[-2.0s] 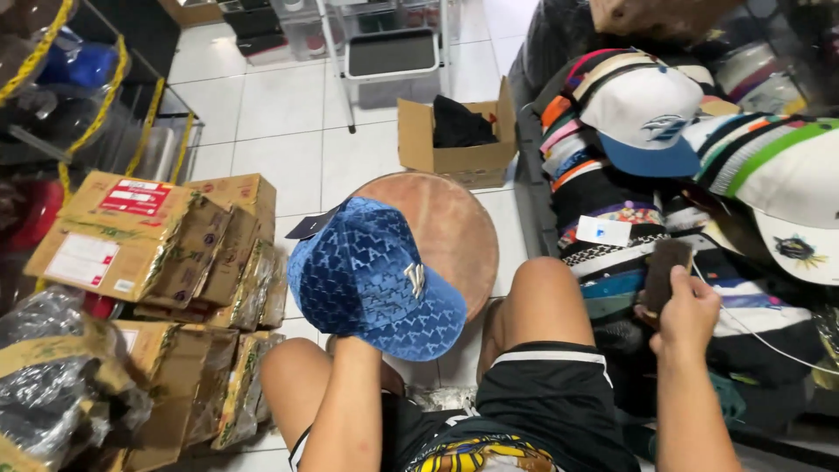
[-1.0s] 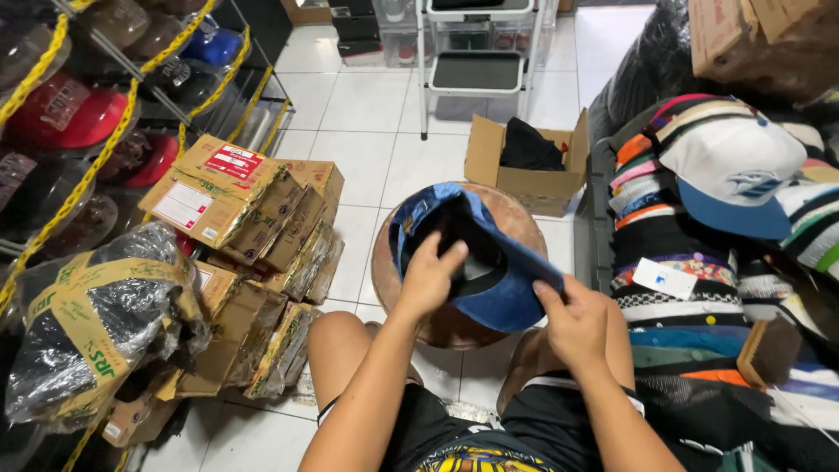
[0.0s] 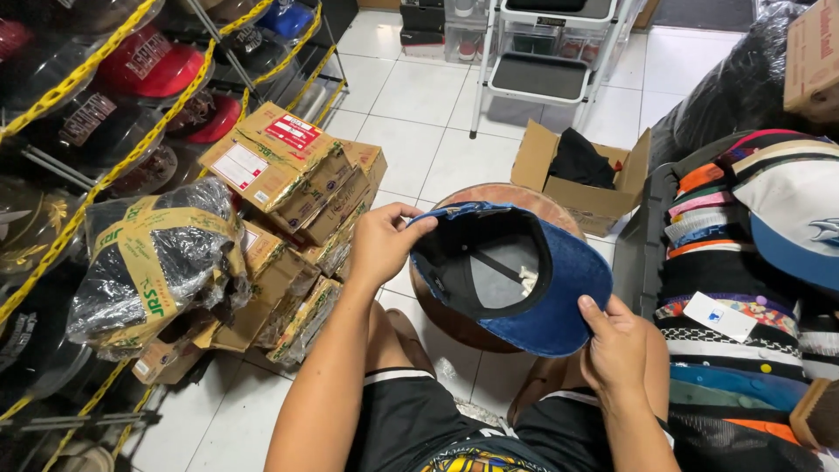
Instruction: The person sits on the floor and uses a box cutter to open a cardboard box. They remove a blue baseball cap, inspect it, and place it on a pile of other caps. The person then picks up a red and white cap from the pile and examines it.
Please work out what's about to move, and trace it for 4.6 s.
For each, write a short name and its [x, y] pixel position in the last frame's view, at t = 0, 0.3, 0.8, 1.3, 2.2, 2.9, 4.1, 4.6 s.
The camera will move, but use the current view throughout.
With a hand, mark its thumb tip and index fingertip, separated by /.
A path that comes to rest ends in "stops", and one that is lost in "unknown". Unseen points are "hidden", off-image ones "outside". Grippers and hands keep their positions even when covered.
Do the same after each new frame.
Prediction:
blue velvet LA cap: [509, 275] [500, 279] [497, 278] [510, 279] [494, 311] [495, 239] [458, 218] [463, 213]
left hand: [432, 221]/[425, 223] [422, 211]/[422, 224] [417, 211]/[417, 221] [492, 254]/[488, 247] [485, 238]/[483, 235] [448, 232]/[474, 226] [438, 251]/[423, 230] [455, 243]/[428, 240]
right hand: [584, 299]/[580, 283] [575, 302]/[571, 295] [574, 304]/[572, 291] [571, 301]/[568, 286] [569, 312]/[556, 294] [549, 289]/[528, 276] [510, 328]/[513, 319] [508, 327]/[510, 320]

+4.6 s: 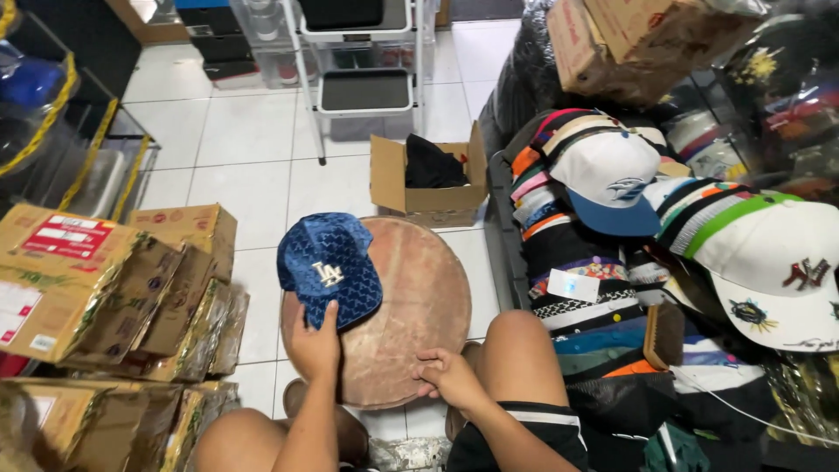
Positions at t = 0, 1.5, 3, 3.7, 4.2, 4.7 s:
blue velvet LA cap: [329, 267] [311, 268] stops
white cap with blue brim: [608, 181] [483, 222] [367, 336] [365, 350] [363, 344] [369, 328]
left hand: [333, 303]/[303, 307] [381, 305]/[372, 284] [390, 331]/[383, 304] [297, 311]/[299, 309] [305, 329]/[314, 324] [310, 337]/[255, 300]
right hand: [417, 368]/[417, 357] [514, 275]/[522, 278] [418, 329]/[419, 324] [426, 340]/[425, 333] [433, 338]/[433, 329] [435, 331]/[437, 323]

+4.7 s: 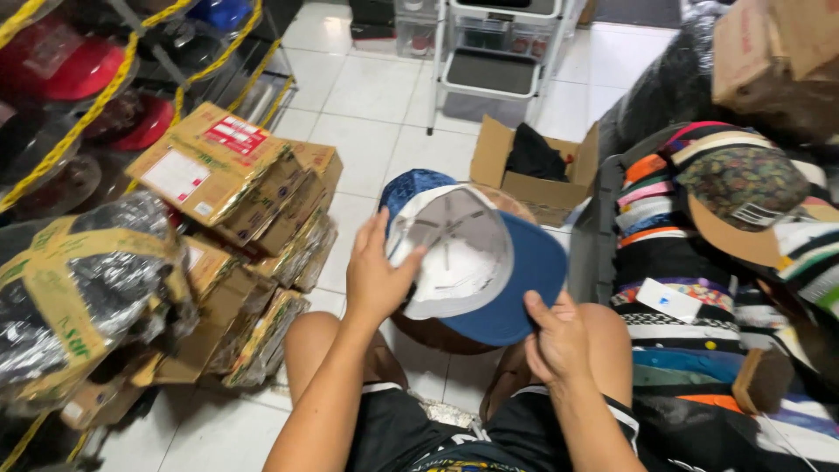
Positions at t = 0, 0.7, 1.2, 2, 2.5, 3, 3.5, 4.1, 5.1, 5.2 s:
white cap with blue brim: [475, 262] [478, 248] [576, 260] [720, 291] [716, 271] [675, 250] stops
floral cap with tan brim: [741, 197] [741, 197] [741, 197] [741, 197] [741, 197] [737, 188] [770, 193] [748, 267] [770, 194] [770, 194]
left hand: [421, 256]/[384, 212] [435, 232]/[470, 217] [499, 230]/[539, 217] [493, 324]/[497, 300] stops
right hand: [529, 286]/[532, 281] [539, 317]/[513, 288] [606, 307]/[596, 293] [770, 325]/[763, 329] [730, 280]/[758, 282] [754, 245]/[756, 249] [804, 271]/[824, 268] [747, 329]/[804, 352] [689, 212]/[690, 219] [719, 207]/[702, 219]

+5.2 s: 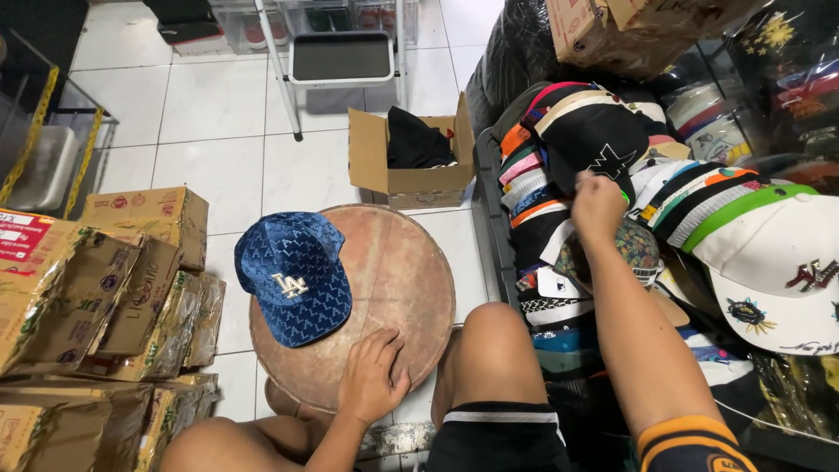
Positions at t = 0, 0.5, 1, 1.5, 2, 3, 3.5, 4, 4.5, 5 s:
black cap with white outline logo: [596, 147] [603, 141] [657, 179] [624, 280] [628, 297] stops
cream cap with maroon brim: hidden [581, 152] [581, 152] [581, 152] [581, 152] [597, 139] [596, 141] [649, 103] [462, 216] [340, 274]
left hand: [405, 369]/[403, 341] [404, 369]/[401, 341] [403, 367]/[401, 340] [404, 366]/[402, 342] [403, 369]/[397, 336] [392, 344]/[396, 344] [408, 380]/[398, 342] [409, 376]/[399, 339] [413, 369]/[399, 334] [378, 279]/[379, 261]
right hand: [589, 176]/[577, 190] [617, 175]/[617, 176] [674, 248]/[674, 227] [611, 314]/[644, 301] [617, 235]/[632, 223] [601, 177]/[606, 184] [598, 178]/[608, 182] [628, 173]/[659, 159] [475, 240]/[509, 211] [397, 309]/[411, 256]

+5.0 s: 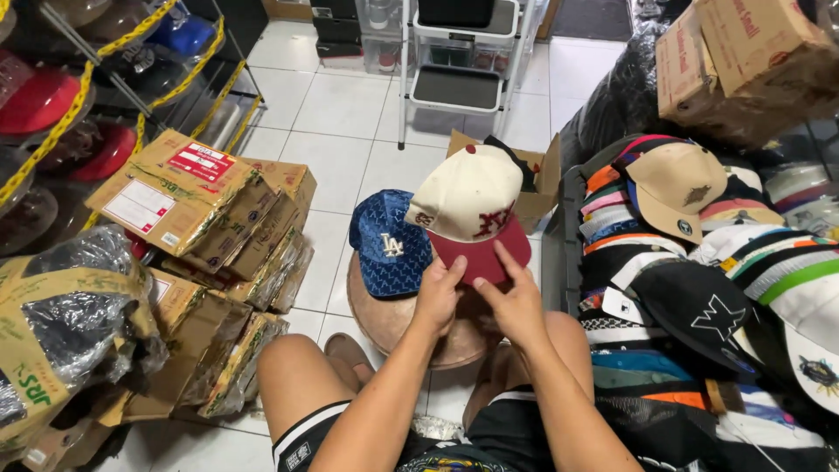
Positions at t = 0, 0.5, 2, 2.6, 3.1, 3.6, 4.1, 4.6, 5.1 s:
wooden brush: [725, 396] [725, 396] [748, 432] [564, 305] [482, 288] [445, 299] [418, 352] [453, 287] [426, 290]
cream cap with maroon brim: [472, 210] [460, 215] [467, 230] [469, 245] [452, 248] [469, 239] [456, 246] [456, 249] [479, 244]
left hand: [466, 253]/[469, 240] [441, 248]/[443, 242] [414, 249]/[445, 232] [413, 251]/[445, 241] [399, 256]/[432, 247] [415, 261]/[455, 257] [407, 268]/[458, 255] [408, 262]/[438, 248] [414, 260]/[447, 252]
right hand: [477, 280]/[496, 242] [602, 317]/[608, 311] [779, 431]/[753, 422] [546, 325]/[577, 274] [494, 310]/[492, 274] [454, 324]/[450, 299] [441, 371]/[423, 348] [460, 308]/[463, 286] [424, 315]/[425, 285]

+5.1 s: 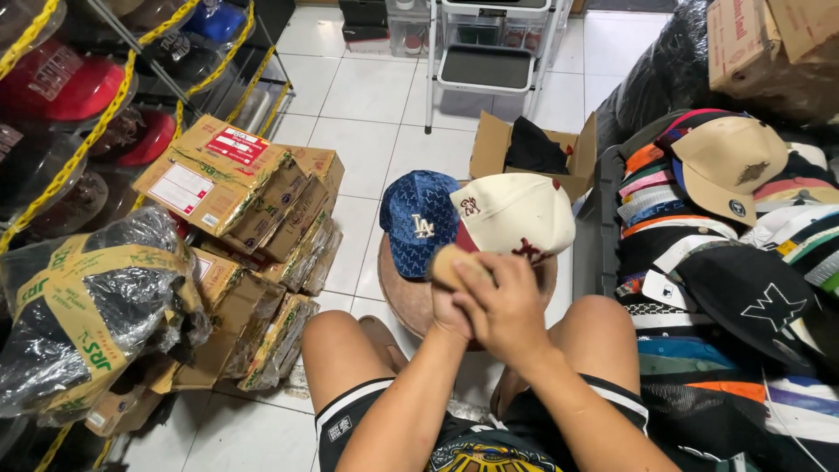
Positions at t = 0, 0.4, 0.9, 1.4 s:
wooden brush: [456, 269] [575, 260] [578, 265] [572, 194]
cream cap with maroon brim: [511, 223] [485, 236] [477, 233] [498, 249]
left hand: [442, 241]/[476, 233] [422, 244]/[454, 230] [417, 243]/[446, 230] [458, 250]/[474, 234]
right hand: [454, 294]/[455, 264] [573, 276]/[585, 248] [572, 280]/[585, 255] [557, 210]/[580, 190]

